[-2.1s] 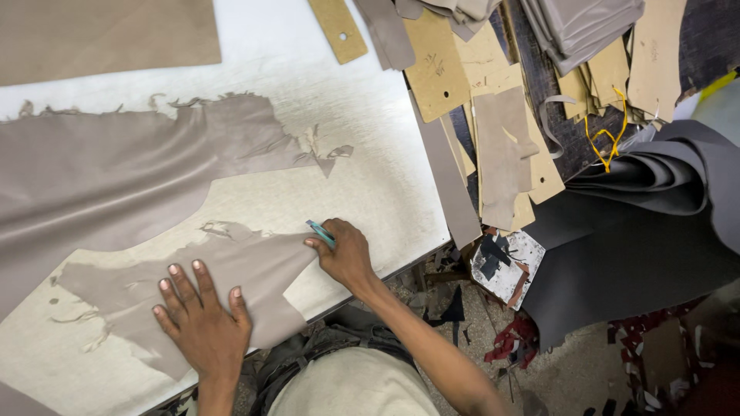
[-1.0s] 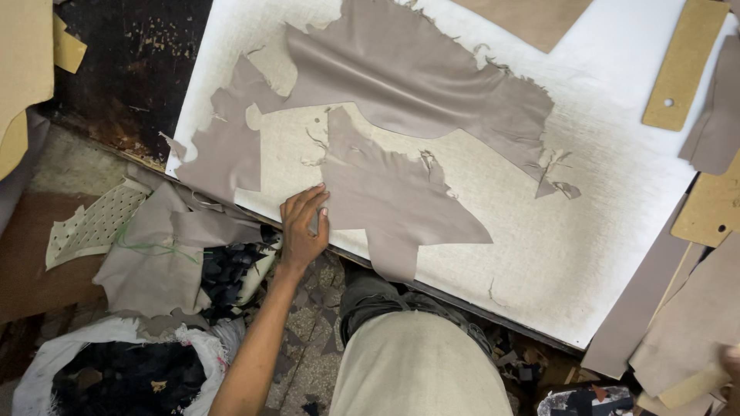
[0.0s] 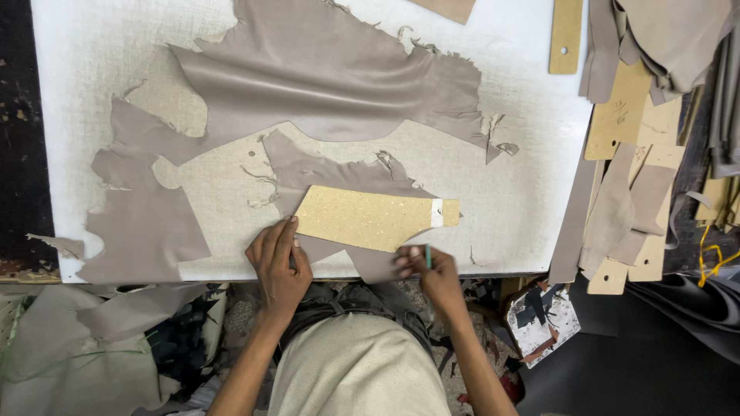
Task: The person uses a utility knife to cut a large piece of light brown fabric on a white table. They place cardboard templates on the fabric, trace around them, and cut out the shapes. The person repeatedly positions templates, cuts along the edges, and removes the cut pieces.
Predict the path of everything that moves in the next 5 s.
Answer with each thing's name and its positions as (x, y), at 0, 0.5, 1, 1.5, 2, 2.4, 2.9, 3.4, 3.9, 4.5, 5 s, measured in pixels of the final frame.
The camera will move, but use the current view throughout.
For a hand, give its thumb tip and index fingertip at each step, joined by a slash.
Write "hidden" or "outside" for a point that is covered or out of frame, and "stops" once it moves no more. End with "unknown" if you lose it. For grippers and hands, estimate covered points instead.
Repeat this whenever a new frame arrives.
teal utility knife: (428, 257) (463, 238) (348, 231) (318, 231) (327, 234) (304, 226) (303, 224) (301, 243) (460, 246) stops
tapered cardboard template with white tape: (372, 218) (365, 225) (372, 233) (376, 240) (385, 240) (373, 235) (374, 231) (357, 231) stops
small taupe leather piece: (347, 181) (347, 181) (328, 199) (336, 207) (344, 211) (338, 197) (348, 194) (343, 190) stops
left hand: (293, 241)/(291, 219) (290, 245)/(286, 231) (284, 246)/(261, 232) (264, 244)/(267, 247) (257, 245)/(262, 249) (267, 238)/(265, 250) (259, 243)/(256, 253) (265, 245)/(261, 240) (283, 256)/(285, 238) (278, 251)/(280, 238) (281, 247)/(282, 236)
right hand: (411, 249)/(401, 250) (440, 236)/(447, 226) (340, 231)/(338, 221) (327, 237)/(312, 206) (338, 236)/(322, 204) (318, 229)/(296, 202) (315, 224)/(283, 192) (299, 248)/(287, 221) (440, 237)/(444, 226) (442, 242)/(446, 237) (444, 241)/(447, 235)

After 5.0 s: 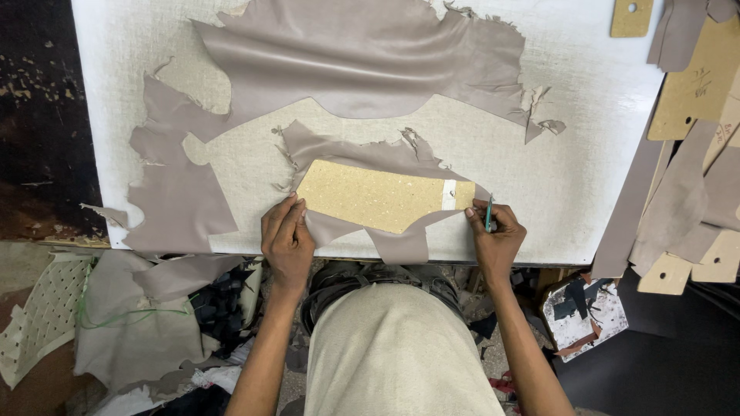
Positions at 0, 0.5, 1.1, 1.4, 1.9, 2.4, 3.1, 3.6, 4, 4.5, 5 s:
teal utility knife: (488, 215) (493, 212) (350, 140) (339, 142) (348, 158) (338, 166) (506, 199) (498, 237) (533, 261) hidden hidden
left hand: (303, 211)/(304, 200) (310, 223)/(311, 209) (370, 242)/(329, 201) (371, 246)/(359, 196) (368, 250)/(361, 199) (369, 245)/(365, 205) (442, 232)/(450, 193) (466, 238)/(494, 193) (388, 210)/(426, 178) (377, 176)/(407, 174) (392, 182)/(398, 173)
right hand: (469, 212)/(473, 206) (472, 209)/(476, 203) (336, 189)/(301, 183) (327, 198)/(305, 191) (366, 161)/(343, 151) (363, 192)/(347, 165) (508, 209)/(509, 196) (500, 247)/(501, 232) (544, 258)/(537, 255) (352, 227)/(329, 207) (350, 231)/(330, 208)

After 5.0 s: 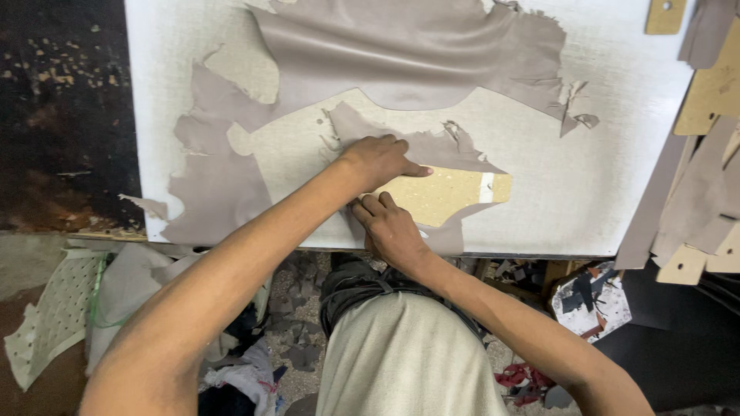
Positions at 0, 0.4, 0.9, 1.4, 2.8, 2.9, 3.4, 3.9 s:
teal utility knife: hidden hidden (502, 184) (559, 198) (494, 183) (502, 175) (485, 226) (574, 331)
tapered cardboard template with white tape: (434, 194) (434, 194) (434, 194) (434, 194) (270, 204) (210, 213) outside hidden
curved taupe leather offcut: hidden hidden hidden (444, 226) (459, 221) (455, 216) (455, 242) (564, 323)
ragged taupe leather trim scrap: hidden hidden hidden hidden (318, 131) (318, 131) (318, 131) (394, 140)
left hand: (422, 181)/(425, 172) (400, 178)/(433, 165) (410, 208)/(439, 162) (418, 205)/(446, 159) (260, 197)/(255, 189) (201, 209)/(203, 200) (227, 125)/(218, 109) (334, 216)/(329, 215)
right hand: (376, 228)/(358, 205) (483, 247)/(460, 218) (462, 221)/(436, 209) (515, 212)/(485, 183) (470, 200)/(503, 182) (468, 195)/(499, 183) (471, 231)/(481, 226) (564, 335)/(571, 336)

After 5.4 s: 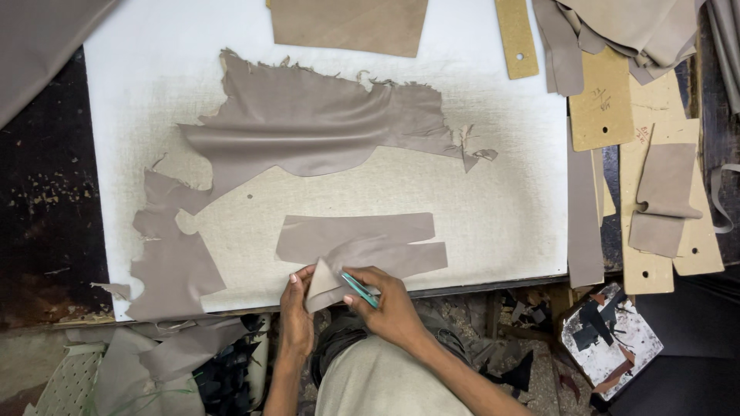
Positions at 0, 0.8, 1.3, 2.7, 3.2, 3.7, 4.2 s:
teal utility knife: (360, 289) (415, 244) (438, 212) outside (540, 116) (487, 155) (484, 257)
small taupe leather piece: (353, 230) (353, 230) (347, 217) outside stops
tapered cut leather panel: (376, 260) (354, 253) (347, 232) outside stops
large ragged taupe leather hide: (312, 121) (312, 121) (312, 121) (312, 121) (342, 114) (335, 145) (348, 217)
left hand: (293, 275)/(318, 266) (258, 262)/(254, 237) (332, 248)/(329, 224) outside (259, 144)/(217, 125) (230, 173)/(211, 169) (243, 235)/(226, 233)
right hand: (350, 296)/(348, 272) (399, 251)/(402, 246) (429, 217)/(442, 209) outside (504, 124)/(531, 121) (472, 163)/(480, 172) (470, 260)/(481, 255)

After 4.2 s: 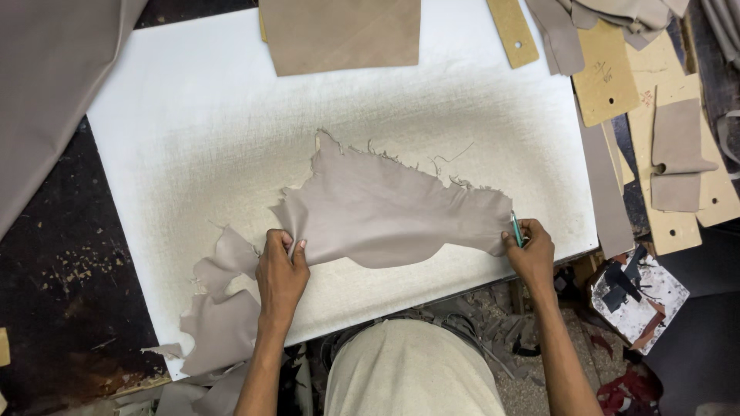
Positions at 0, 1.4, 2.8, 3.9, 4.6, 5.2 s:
teal utility knife: (517, 230) (451, 217) outside outside (389, 133) (430, 256)
large ragged taupe leather hide: (387, 214) (344, 217) (356, 211) stops
notched yellow cardboard template with hole: outside outside outside outside (310, 117) (355, 212)
notched tan leather panel: (341, 32) (341, 32) (341, 32) (311, 64) (324, 104) (324, 104)
left hand: (304, 242)/(289, 242) (283, 253)/(257, 232) (298, 279)/(285, 256) (280, 284)/(264, 264) (282, 273)/(267, 252) (296, 272)/(282, 246)
right hand: (505, 234)/(514, 229) (432, 214)/(435, 198) outside (325, 25)/outside unknown

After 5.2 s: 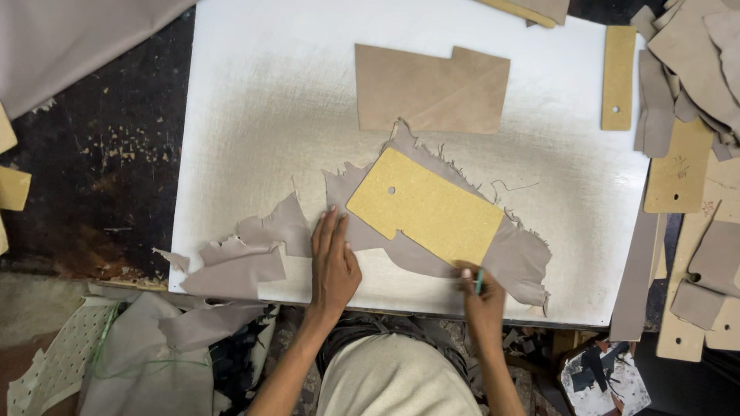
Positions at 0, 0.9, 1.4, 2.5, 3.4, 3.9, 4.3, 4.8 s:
teal utility knife: (479, 282) (486, 273) (488, 277) (483, 275) (504, 309) (494, 308) (489, 275) (506, 285)
notched yellow cardboard template with hole: (425, 210) (433, 214) (442, 215) (433, 217) (440, 257) (494, 238) (467, 216) (471, 205)
left hand: (348, 246)/(346, 215) (360, 251)/(351, 227) (365, 248)/(358, 225) (357, 250)/(350, 226) (398, 205)/(400, 190) (480, 244)/(494, 229) (391, 218)/(387, 189) (396, 217)/(394, 191)
right hand: (458, 273)/(455, 267) (463, 272)/(476, 247) (471, 273)/(479, 252) (464, 273)/(473, 254) (490, 294)/(484, 281) (480, 284)/(476, 286) (468, 260)/(467, 262) (485, 267)/(484, 264)

